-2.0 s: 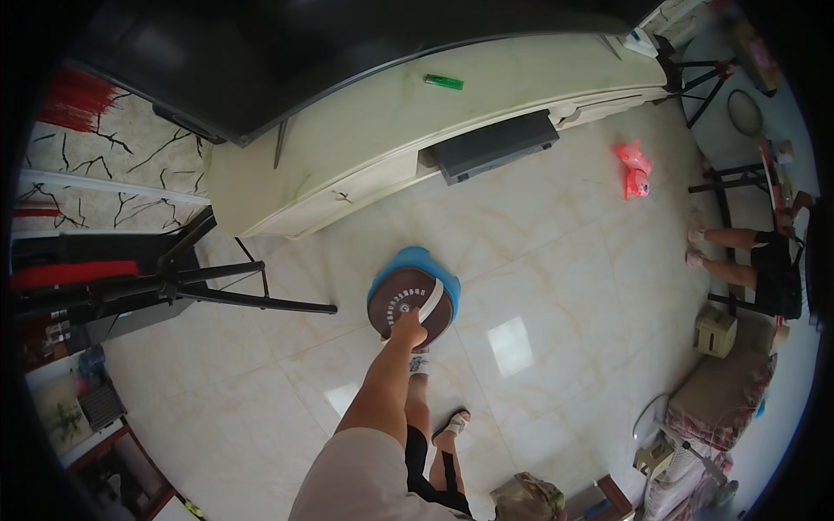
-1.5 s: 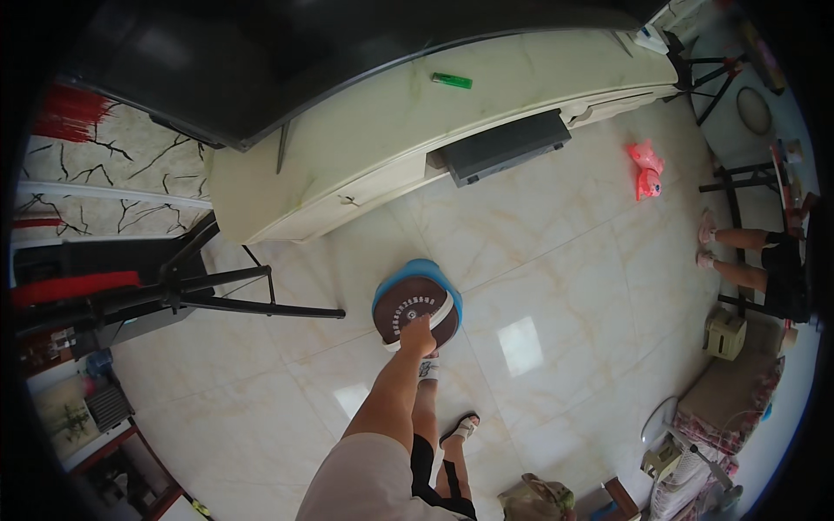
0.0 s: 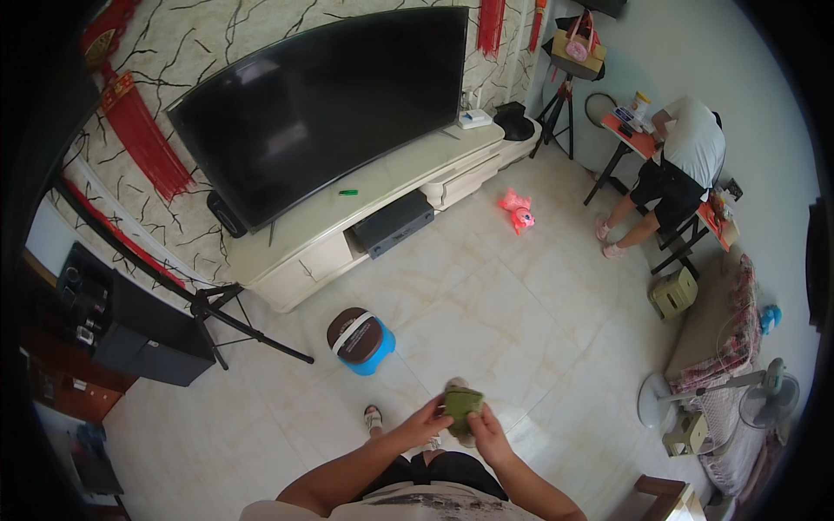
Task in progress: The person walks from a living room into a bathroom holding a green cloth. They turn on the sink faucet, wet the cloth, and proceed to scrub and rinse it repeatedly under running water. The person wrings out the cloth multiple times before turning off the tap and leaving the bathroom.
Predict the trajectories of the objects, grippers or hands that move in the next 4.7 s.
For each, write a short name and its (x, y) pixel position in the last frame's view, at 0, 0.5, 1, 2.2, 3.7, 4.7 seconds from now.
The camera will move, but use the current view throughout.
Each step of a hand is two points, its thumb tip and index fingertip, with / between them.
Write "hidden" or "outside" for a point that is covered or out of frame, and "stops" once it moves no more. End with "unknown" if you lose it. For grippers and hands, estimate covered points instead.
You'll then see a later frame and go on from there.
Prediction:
green and beige cloth: (460, 409) (343, 437) (225, 464) (140, 448) (79, 366) (84, 260)
left hand: (450, 418)/(451, 395) (336, 451)/(334, 430) (217, 483)/(210, 475) (147, 513)/(147, 510) (125, 459)/(126, 461) (85, 293)/(89, 294)
right hand: (471, 414)/(463, 400) (353, 440)/(343, 429) (235, 452)/(235, 448) (135, 448)/(138, 447) (76, 358)/(78, 357) (85, 255)/(87, 253)

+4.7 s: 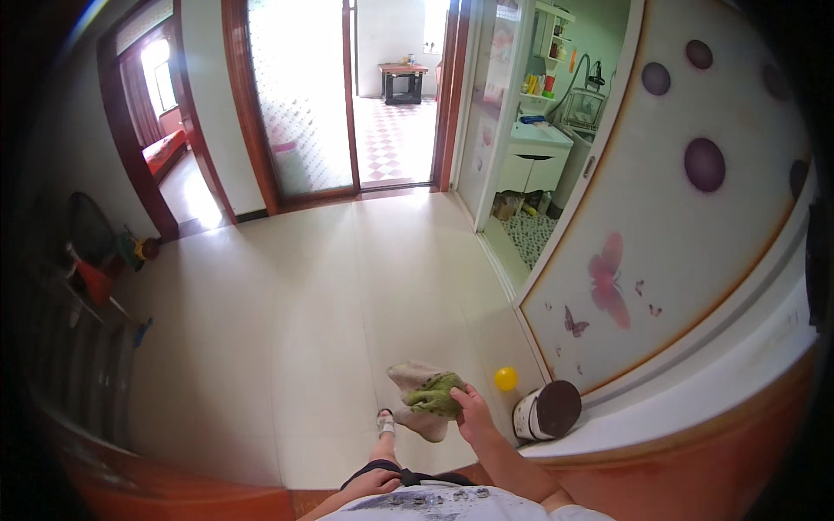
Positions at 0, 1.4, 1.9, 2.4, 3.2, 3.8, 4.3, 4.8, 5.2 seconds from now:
green and beige cloth: (427, 397) (520, 158) (547, 158) (544, 134) (520, 127) (518, 130) stops
left hand: (399, 483)/(402, 479) (503, 159)/(502, 163) (544, 154)/(547, 160) (536, 122)/(544, 125) (510, 123)/(514, 123) (510, 127)/(512, 129) (507, 127)/(510, 128) (510, 128)/(514, 128) (506, 129)/(503, 132)
right hand: (454, 390)/(451, 382) (523, 155)/(520, 157) (554, 152)/(552, 154) (553, 144)/(551, 147) (519, 112)/(518, 107) (518, 108)/(517, 107) (518, 109)/(516, 108) (521, 131)/(516, 136) (516, 126)/(513, 128)

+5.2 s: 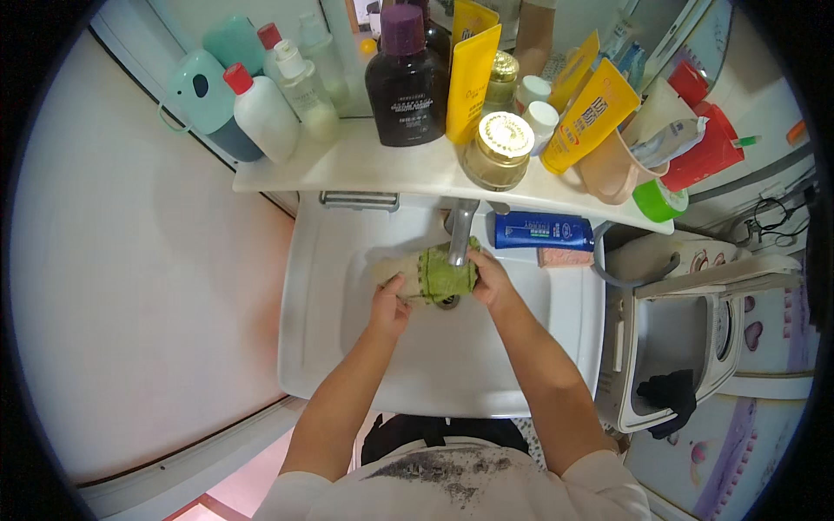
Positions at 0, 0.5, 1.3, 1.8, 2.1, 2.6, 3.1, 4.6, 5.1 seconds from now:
green and beige cloth: (430, 275) (436, 276) (472, 277) (434, 276) (445, 279) (457, 290) (433, 287) (437, 292) (466, 305)
left hand: (399, 274)/(398, 270) (408, 288)/(406, 288) (440, 318)/(444, 300) (415, 282)/(422, 275) (394, 264)/(416, 257) (441, 268)/(453, 267) (421, 265)/(441, 268) (390, 276)/(388, 271) (413, 314)/(412, 293)
right hand: (466, 248)/(461, 243) (468, 241)/(453, 242) (492, 258)/(478, 255) (462, 253)/(445, 248) (478, 257)/(467, 255) (461, 264)/(461, 267) (426, 278)/(433, 277) (486, 278)/(482, 273) (519, 302)/(509, 288)

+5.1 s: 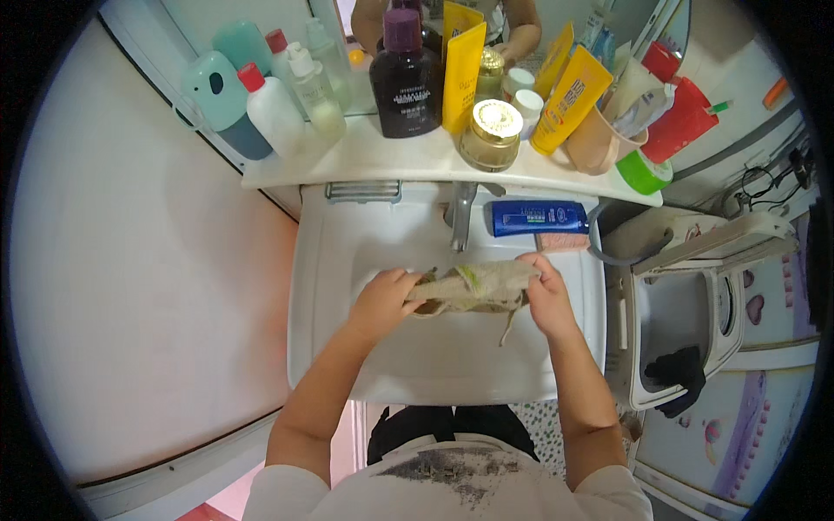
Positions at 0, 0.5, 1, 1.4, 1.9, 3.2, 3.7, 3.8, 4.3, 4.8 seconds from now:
green and beige cloth: (472, 288) (450, 305) (422, 294) (428, 297) (466, 299) (443, 289) (396, 259) (396, 251) (378, 256) (364, 243)
left hand: (420, 302)/(418, 281) (359, 266)/(363, 257) (384, 306)/(381, 300) (410, 294)/(414, 295) (432, 278)/(457, 282) (396, 293)/(389, 287) (374, 332)/(372, 320) (370, 339)/(369, 325) (344, 354)/(345, 343) (342, 360)/(343, 349)
right hand: (522, 281)/(512, 268) (530, 274)/(524, 264) (464, 315)/(453, 288) (464, 296)/(461, 290) (484, 306)/(488, 280) (479, 288)/(489, 284) (400, 248)/(404, 231) (387, 239)/(391, 220) (360, 235)/(359, 222) (338, 220)/(333, 207)

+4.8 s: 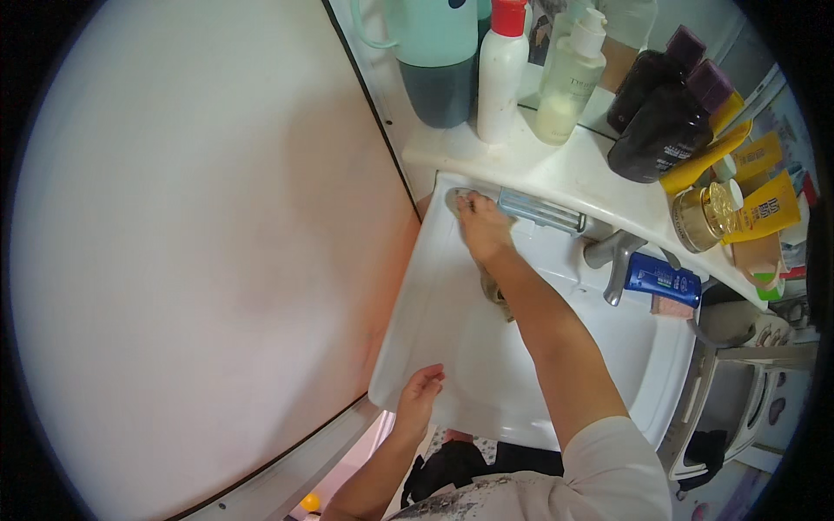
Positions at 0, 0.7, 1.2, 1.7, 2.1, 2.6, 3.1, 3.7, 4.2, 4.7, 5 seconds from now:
green and beige cloth: (489, 254) (470, 229) (460, 322) (473, 326) (469, 293) (454, 360) (450, 369) (467, 379) (489, 378) (527, 382) (464, 383)
left hand: (439, 381)/(441, 369) (432, 388)/(432, 373) (440, 402)/(432, 388) (415, 417)/(403, 407) (424, 427)/(410, 419) (410, 426)/(400, 417) (398, 436)/(390, 427) (389, 426)/(384, 415) (389, 426)/(385, 415) (381, 408)/(379, 397) (383, 401)/(382, 390)
right hand: (466, 221)/(462, 203) (446, 218)/(444, 199) (413, 348)/(402, 348) (417, 347)/(410, 342) (439, 279)/(436, 266) (407, 396)/(393, 388) (403, 397)/(391, 387) (430, 417)/(414, 408) (437, 394)/(429, 381) (503, 422)/(498, 409) (416, 412)/(404, 397)

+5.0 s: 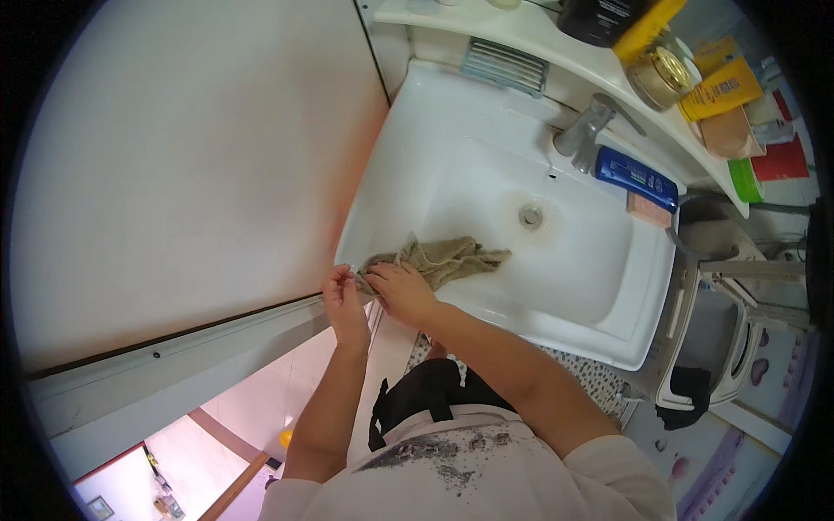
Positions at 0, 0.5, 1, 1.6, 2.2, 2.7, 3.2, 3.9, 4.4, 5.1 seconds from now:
green and beige cloth: (433, 263) (584, 311) (516, 286) (599, 319) (600, 317) (549, 295) (599, 306) (601, 255) (616, 259) (573, 251)
left hand: (348, 281)/(347, 269) (384, 268)/(386, 255) (434, 271)/(440, 256) (465, 264)/(472, 252) (471, 262)/(480, 252) (483, 261)/(492, 251) (475, 262)/(483, 251) (486, 253)/(493, 247) (490, 254)/(499, 248) (482, 265)/(491, 259)
right hand: (383, 297)/(370, 279) (568, 354)/(576, 338) (465, 326)/(465, 306) (610, 364)/(612, 351) (618, 361)/(619, 349) (533, 343)/(531, 330) (621, 336)/(621, 328) (601, 294)/(599, 285) (644, 274)/(649, 262) (579, 276)/(575, 270)

